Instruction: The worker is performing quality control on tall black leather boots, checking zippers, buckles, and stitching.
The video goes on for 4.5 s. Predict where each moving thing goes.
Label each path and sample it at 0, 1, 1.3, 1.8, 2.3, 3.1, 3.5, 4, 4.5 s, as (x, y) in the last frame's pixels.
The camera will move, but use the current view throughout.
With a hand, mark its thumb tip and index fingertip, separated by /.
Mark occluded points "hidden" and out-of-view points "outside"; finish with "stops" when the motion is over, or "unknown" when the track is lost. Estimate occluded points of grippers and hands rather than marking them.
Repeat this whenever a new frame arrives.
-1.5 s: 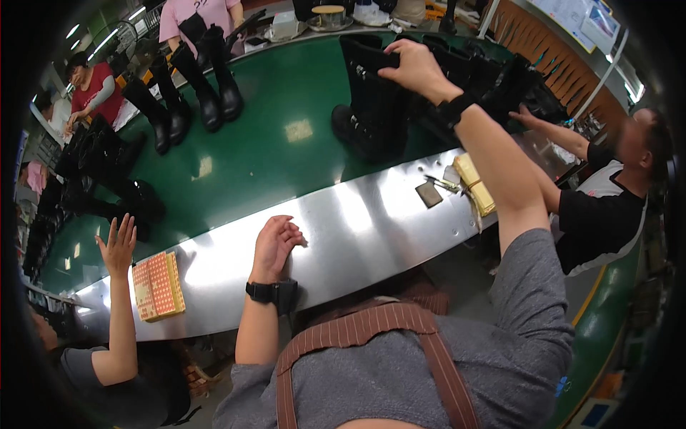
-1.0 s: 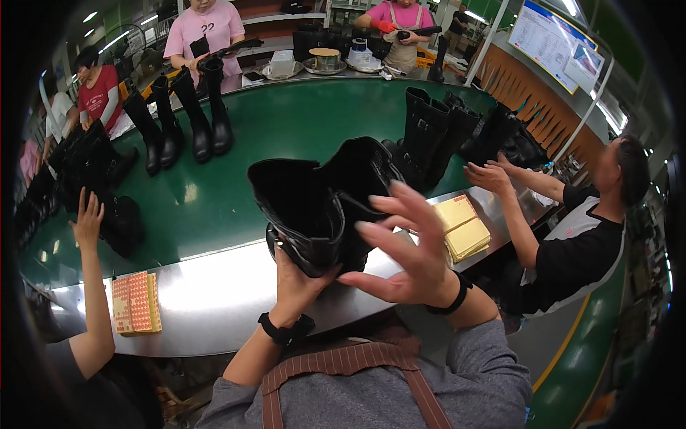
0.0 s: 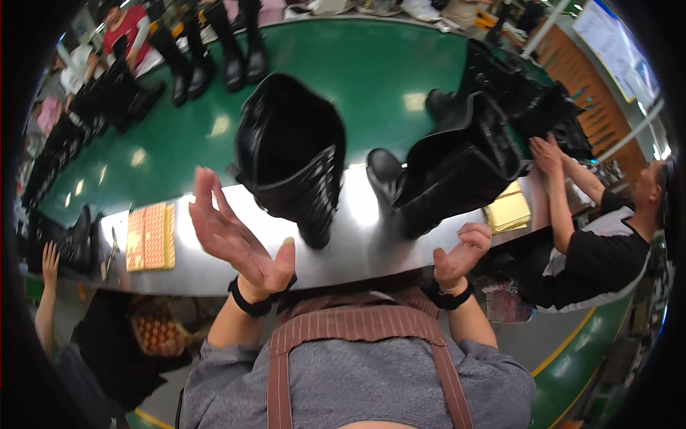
tall black quilted boot: (295, 161) (258, 234) (255, 233) (258, 187) (256, 184) (270, 184) (271, 185) (267, 178) (281, 175)
left hand: (294, 235)/(196, 190) (255, 341)/(273, 317) (258, 335)/(271, 301) (290, 227)/(211, 203) (307, 240)/(298, 227) (283, 204)/(258, 144) (255, 183)/(240, 182) (161, 129)/(175, 122) (231, 183)/(202, 147)
right hand: (431, 241)/(460, 227) (316, 138)/(342, 175) (328, 141)/(342, 178) (324, 224)/(328, 215) (312, 226)/(320, 245) (301, 194)/(306, 220) (303, 194)/(309, 221) (318, 221)/(314, 219) (473, 205)/(474, 202)

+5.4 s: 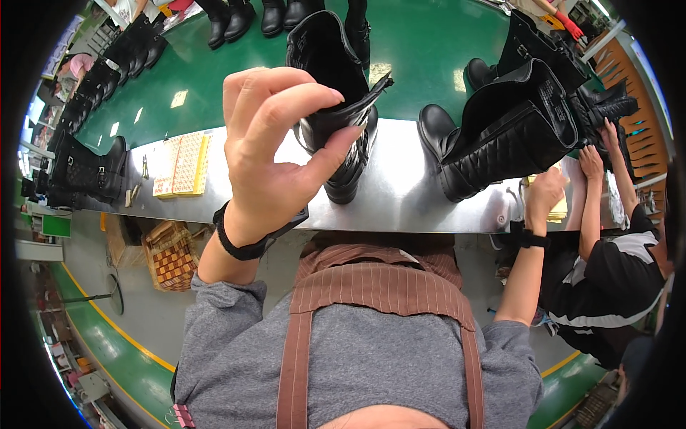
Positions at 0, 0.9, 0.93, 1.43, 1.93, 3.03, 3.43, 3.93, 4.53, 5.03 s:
tall black quilted boot: (338, 113) (391, 113) (391, 113) (336, 123) (327, 118) (348, 127) (352, 126) (336, 117) (343, 132) (343, 118)
small metal thread snips: hidden (470, 157) (491, 148) (429, 138) (364, 96) hidden hidden hidden hidden hidden
left hand: (344, 127)/(336, 96) (395, 175)/(425, 170) (395, 175)/(423, 170) (335, 96)/(327, 93) (310, 85)/(300, 88) (321, 140)/(303, 118) (327, 112)/(297, 116) (340, 97)/(285, 60) (316, 142)/(323, 123) (312, 124)/(303, 91)
right hand: (543, 169)/(544, 167) (500, 162)/(511, 155) (517, 154)/(523, 153) (415, 153)/(430, 128) (367, 114)/(378, 94) (520, 167)/(526, 160) (527, 160)/(536, 152) (367, 161)/(381, 147) (348, 157)/(358, 167) (377, 130)/(368, 149)

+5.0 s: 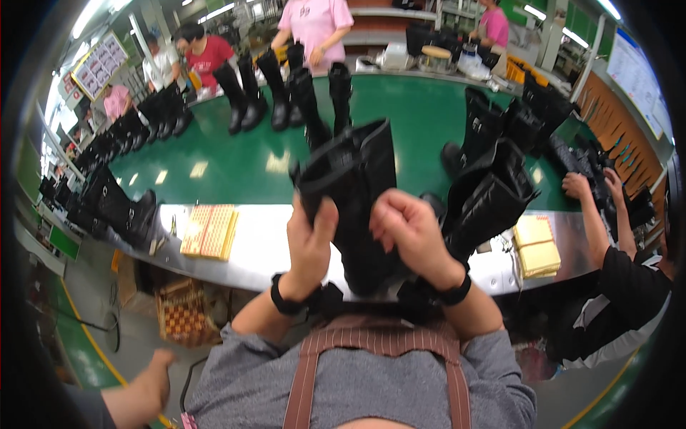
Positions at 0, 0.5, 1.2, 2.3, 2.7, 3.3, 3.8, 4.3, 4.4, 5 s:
tall black quilted boot: (354, 204) (336, 209) (288, 202) (288, 202) (288, 202) (288, 202) (320, 212) (345, 213) (346, 214) (323, 195)
tall black quilted boot: (485, 204) (485, 204) (482, 213) (480, 213) (484, 200) (464, 203) (462, 216) (467, 218) (466, 220) (492, 213)
left hand: (334, 206)/(326, 183) (353, 241)/(319, 212) (408, 243)/(388, 195) (426, 256)/(422, 264) (462, 195)/(458, 220) (312, 276)/(289, 263) (352, 231)/(357, 222) (369, 231)/(378, 224) (368, 233)/(378, 224) (359, 244)/(345, 230)
right hand: (377, 210)/(371, 225) (373, 201)/(363, 221) (505, 231)/(533, 229) (437, 271)/(447, 247) (433, 269)/(443, 246) (428, 265)/(430, 237) (429, 238)/(419, 227) (440, 238)/(422, 227) (439, 241)/(421, 229) (437, 243)/(440, 228)

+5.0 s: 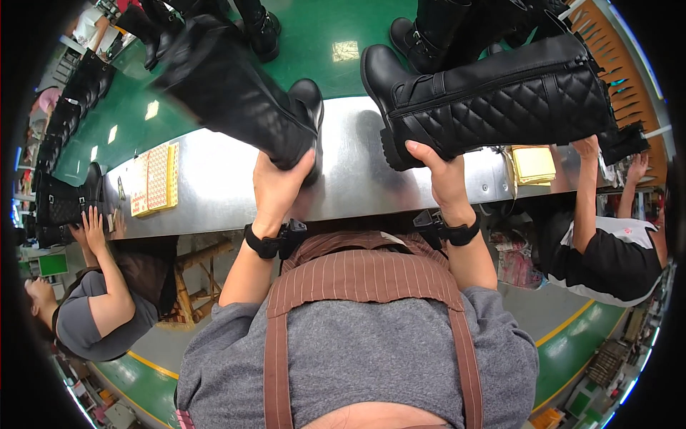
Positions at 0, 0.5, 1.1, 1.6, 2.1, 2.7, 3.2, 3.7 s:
tall black quilted boot: (247, 102) (260, 105) (260, 105) (260, 105) (248, 97) (320, 166) (306, 200) (310, 61)
tall black quilted boot: (482, 107) (498, 120) (506, 127) (502, 129) (424, 78) (432, 170) (439, 196) (408, 52)
left hand: (309, 152)/(290, 137) (373, 155)/(368, 139) (399, 135)/(399, 128) (384, 140)/(377, 139) (313, 156)/(289, 135) (338, 133)/(329, 101) (300, 128)/(333, 107) (279, 121)/(312, 106)
right hand: (411, 145)/(413, 123) (432, 168)/(429, 139) (431, 177)/(430, 144) (435, 164)/(435, 141) (373, 148)/(385, 129) (427, 98)/(430, 81) (415, 106)/(384, 100) (444, 121)/(411, 109)

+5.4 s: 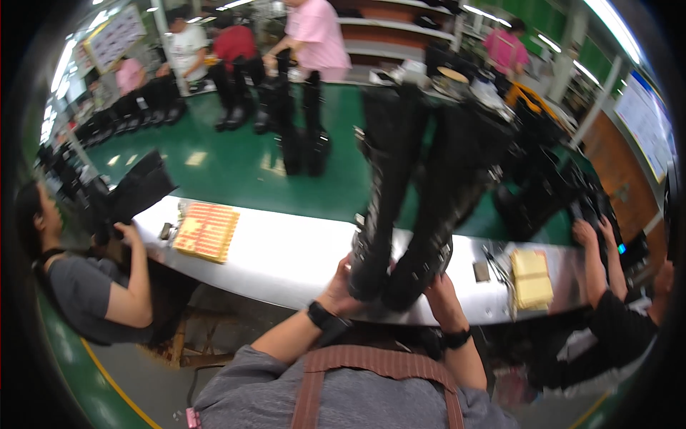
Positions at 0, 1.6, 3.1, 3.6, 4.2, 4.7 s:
tall black quilted boot: (384, 193) (426, 239) (388, 101) (383, 112) stops
tall black quilted boot: (445, 204) (455, 193) (359, 94) (357, 106) stops
tall black buckled boot: (454, 153) (454, 153) (454, 153) (454, 153) (400, 198) hidden
tall black buckled boot: (482, 173) (482, 173) (482, 173) (482, 173) (497, 226) (495, 240)
left hand: (351, 252)/(380, 246) (414, 268)/(394, 207) (301, 211)/(305, 212) (388, 210)/(376, 194) (399, 218)/(398, 206) (411, 244)/(375, 184)
right hand: (430, 274)/(428, 253) (461, 263)/(463, 227) (443, 64)/(464, 64) (478, 226)/(490, 211) (486, 246)/(489, 242) (455, 294)/(467, 277)

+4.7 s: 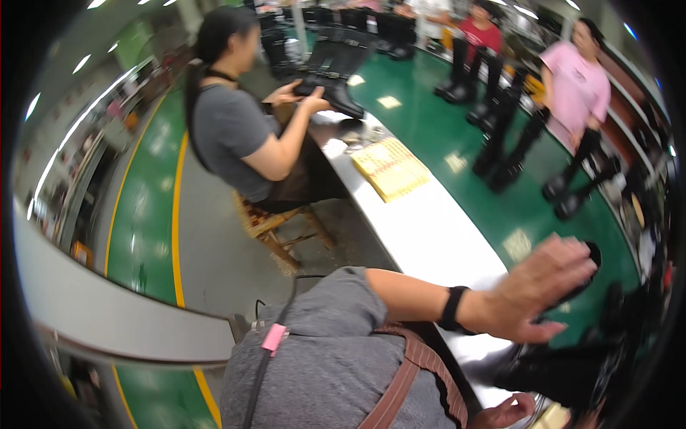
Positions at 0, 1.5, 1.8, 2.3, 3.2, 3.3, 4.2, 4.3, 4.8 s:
tall black buckled boot: hidden (541, 298) (528, 319) (546, 289) (542, 272) (541, 272) (534, 262) (521, 248) (519, 249)
tall black buckled boot: (552, 370) (552, 370) (552, 370) (552, 370) (552, 370) (552, 370) (552, 370) (552, 370) (568, 369)
left hand: (552, 319)/(578, 257) (558, 291)/(566, 279) (496, 342)/(509, 336) (556, 275)/(571, 241) (510, 317)/(524, 259) (544, 296)/(568, 244) (486, 320)/(491, 304) (491, 312)/(496, 296) (510, 348)/(519, 336)
right hand: (518, 383)/(535, 379) (531, 327)/(528, 327) (528, 327)/(525, 327) (516, 327)/(521, 325) (547, 308)/(529, 321) (544, 308)/(526, 321) (575, 323)/(552, 333) (559, 339)/(541, 340) (508, 370)/(526, 367)

